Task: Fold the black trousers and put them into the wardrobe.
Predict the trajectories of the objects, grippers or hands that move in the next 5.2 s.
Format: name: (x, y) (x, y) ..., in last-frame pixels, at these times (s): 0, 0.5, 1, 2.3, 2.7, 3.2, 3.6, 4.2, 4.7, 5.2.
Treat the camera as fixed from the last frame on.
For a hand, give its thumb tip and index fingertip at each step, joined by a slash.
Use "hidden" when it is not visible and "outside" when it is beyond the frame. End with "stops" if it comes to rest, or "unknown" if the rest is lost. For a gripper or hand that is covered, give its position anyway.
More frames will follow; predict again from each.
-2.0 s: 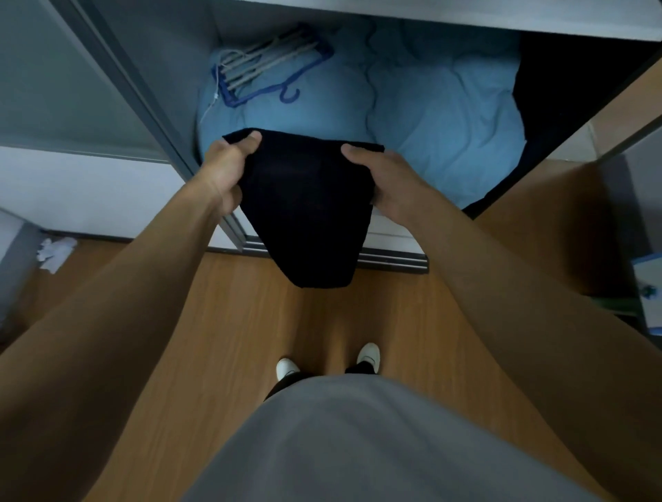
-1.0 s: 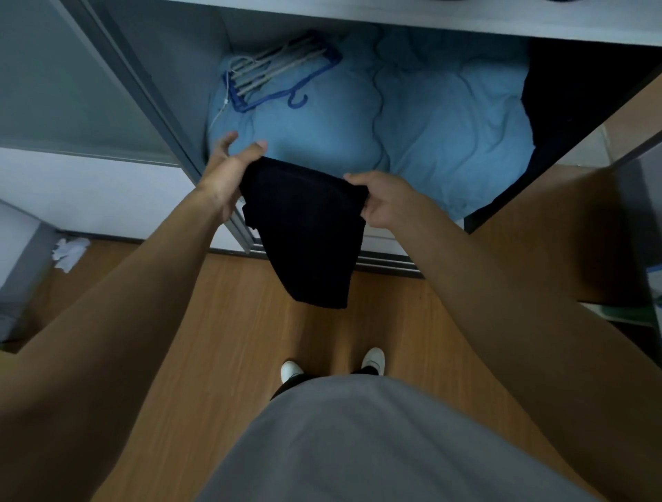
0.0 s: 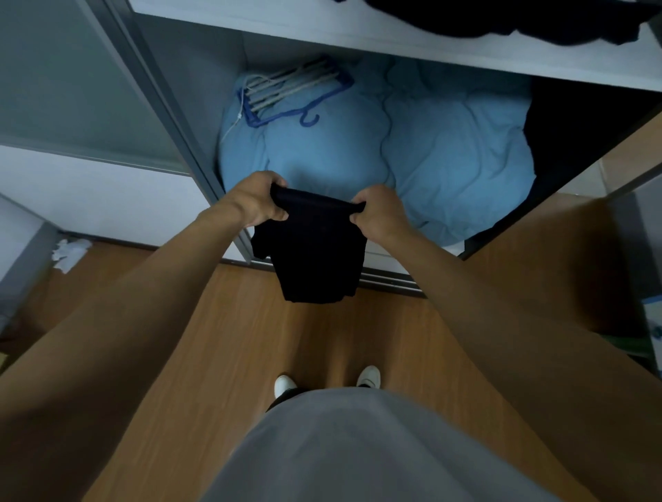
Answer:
black trousers: (312, 243) (319, 228) (318, 225) (343, 185) (334, 234) (324, 251) (300, 253) (308, 250) (267, 211) (244, 93)
left hand: (284, 218)/(283, 190) (279, 196)/(279, 181) (287, 190)/(273, 180) (305, 182)/(312, 193) (311, 183)/(308, 193) (293, 220)/(295, 224) (296, 190)/(294, 198) (284, 222)/(270, 179) (255, 187)/(272, 211) (191, 80)/(170, 81)
right hand: (357, 215)/(351, 208) (362, 181)/(365, 189) (365, 179)/(367, 177) (384, 135)/(357, 143) (376, 195)/(364, 201) (351, 200)/(349, 208) (334, 201)/(355, 182) (312, 210)/(336, 211) (287, 225)/(298, 220) (289, 62)/(273, 101)

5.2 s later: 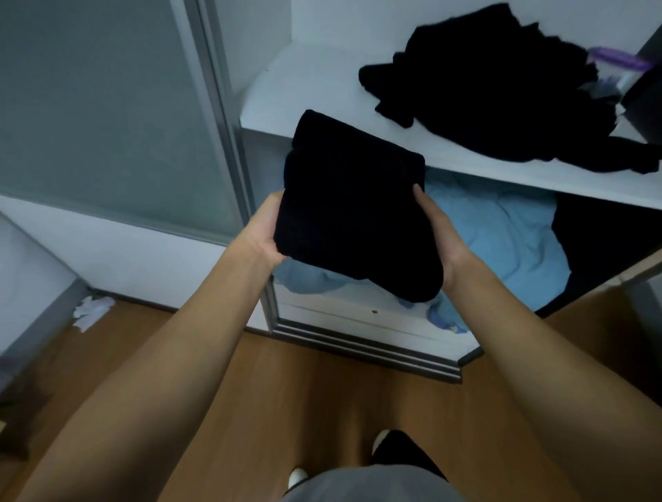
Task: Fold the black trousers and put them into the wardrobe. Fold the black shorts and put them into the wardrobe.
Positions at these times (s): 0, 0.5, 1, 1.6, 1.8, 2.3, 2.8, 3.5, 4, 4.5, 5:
black trousers: (357, 205) (339, 71) (300, 94) (283, 87) stops
black shorts with grey waistband lining: hidden hidden hidden hidden hidden hidden hidden hidden (456, 30) outside hidden
black T-shirt: (507, 104) (507, 104) (507, 104) (507, 104) (492, 127) (489, 105) (507, 134) (493, 113) (492, 137) (495, 113) (519, 41)
left hand: (313, 192)/(310, 198) (296, 41)/(274, 40) (286, 79)/(276, 71) (401, 78)/(388, 55) (416, 97)/(409, 85) (425, 61)/(414, 72) (485, 142)/(485, 143) (452, 79)/(447, 75) (459, 48)/(432, 26) outside (449, 1)/(451, 61)
right hand: (406, 188)/(377, 212) (381, 70)/(378, 69) (332, 87)/(341, 77) (442, 97)/(458, 85) (463, 98)/(464, 98) (476, 61)/(465, 63) (461, 184)/(452, 186) (498, 105)/(517, 94) (576, 130)/(585, 115) (518, 72)/(567, 28) (505, 8)/(516, 20)

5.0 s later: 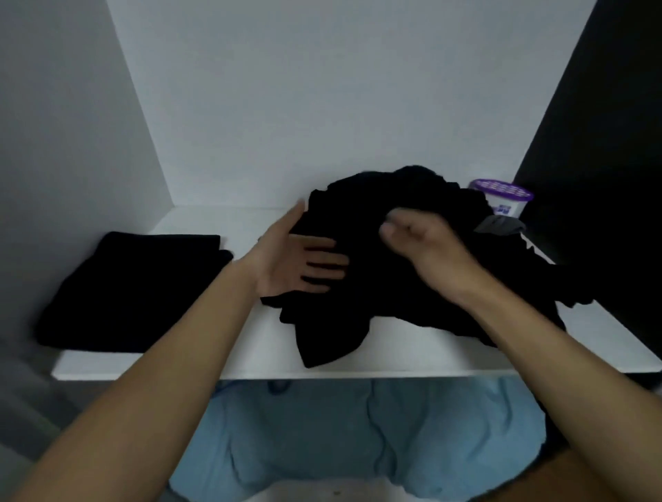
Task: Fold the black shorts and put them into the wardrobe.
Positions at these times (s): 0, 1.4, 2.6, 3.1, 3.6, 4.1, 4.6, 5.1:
black T-shirt: (403, 274) outside stops
left hand: (312, 204)/(337, 252) outside unknown
right hand: (376, 225)/(392, 243) outside outside outside outside outside outside outside

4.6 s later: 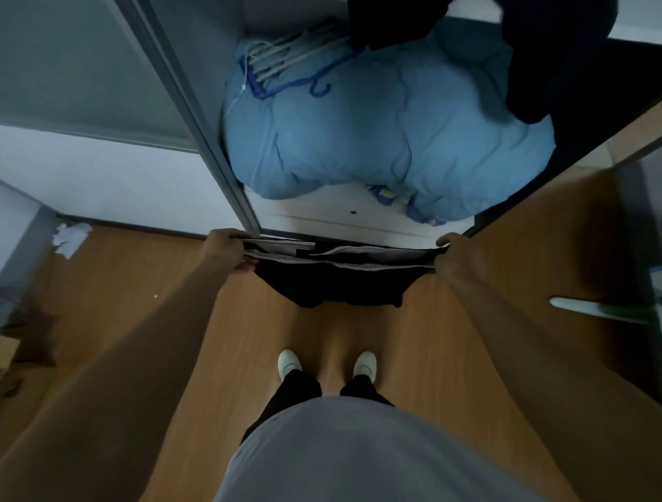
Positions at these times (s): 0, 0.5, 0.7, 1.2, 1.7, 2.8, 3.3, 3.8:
black shorts with grey waistband lining: (339, 271) (345, 273) (338, 261) (318, 244) (323, 249) (370, 231) (356, 246) (349, 269)
left hand: (230, 252)/(253, 241) (240, 257)/(256, 253) (218, 256)/(245, 246) (314, 187)/(317, 170) (338, 223)/(326, 194) (332, 184)/(329, 183) (321, 192)/(326, 186) (306, 240)/(310, 242)
right hand: (445, 260)/(438, 245) (438, 231)/(427, 217) (436, 217)/(424, 200) (368, 196)/(340, 165) (371, 191)/(361, 172) (437, 168)/(432, 156) (434, 173)/(413, 179) (405, 209)/(386, 215)

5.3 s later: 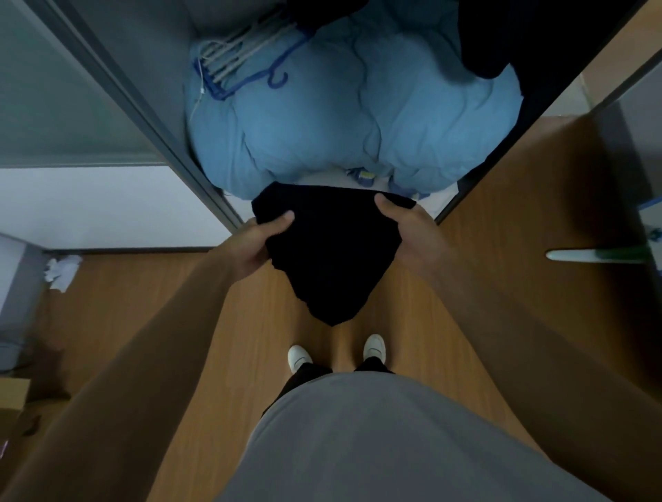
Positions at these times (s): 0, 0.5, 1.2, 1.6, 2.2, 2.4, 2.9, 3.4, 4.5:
black shorts with grey waistband lining: (333, 246) (337, 240) (333, 226) (319, 217) (330, 252) (325, 251) (339, 196) (330, 220) (324, 249)
left hand: (293, 206)/(300, 210) (261, 186)/(277, 197) (271, 170)/(278, 172) (267, 170)/(269, 175) (293, 232)/(295, 201) (278, 212)/(275, 206) (302, 148)/(296, 138) (256, 109)/(256, 106) (292, 242)/(290, 226)
right hand: (370, 200)/(360, 203) (363, 187)/(344, 192) (380, 194)/(373, 190) (373, 199)/(373, 191) (370, 235)/(371, 206) (368, 218)/(380, 215) (384, 202)/(386, 180) (361, 169)/(340, 174) (358, 206)/(353, 215)

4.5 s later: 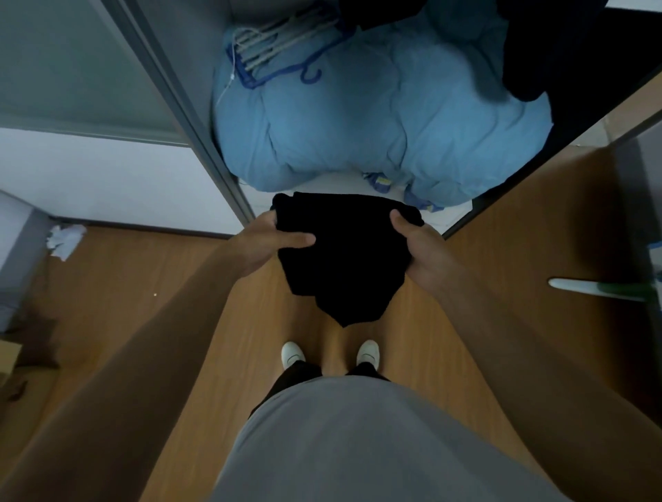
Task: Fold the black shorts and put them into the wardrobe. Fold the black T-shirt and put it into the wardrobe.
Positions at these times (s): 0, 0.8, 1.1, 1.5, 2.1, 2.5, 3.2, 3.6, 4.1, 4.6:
black shorts with grey waistband lining: (346, 252) (335, 231) (320, 209) (309, 177) (240, 104) (230, 33) outside outside outside outside
black T-shirt: (543, 43) (543, 43) (543, 43) (543, 43) (543, 43) (543, 43) (543, 43) (543, 43) (543, 43) outside
left hand: (317, 240)/(315, 223) (293, 207)/(300, 198) (281, 183)/(290, 171) (272, 176)/(287, 163) (141, 94)/(203, 99) (201, 32)/(205, 34) outside outside outside outside
right hand: (386, 212)/(378, 220) (395, 208)/(389, 221) (393, 212)/(366, 254) (399, 178)/(345, 200) (322, 121)/(320, 123) (315, 20)/(298, 19) outside outside outside outside

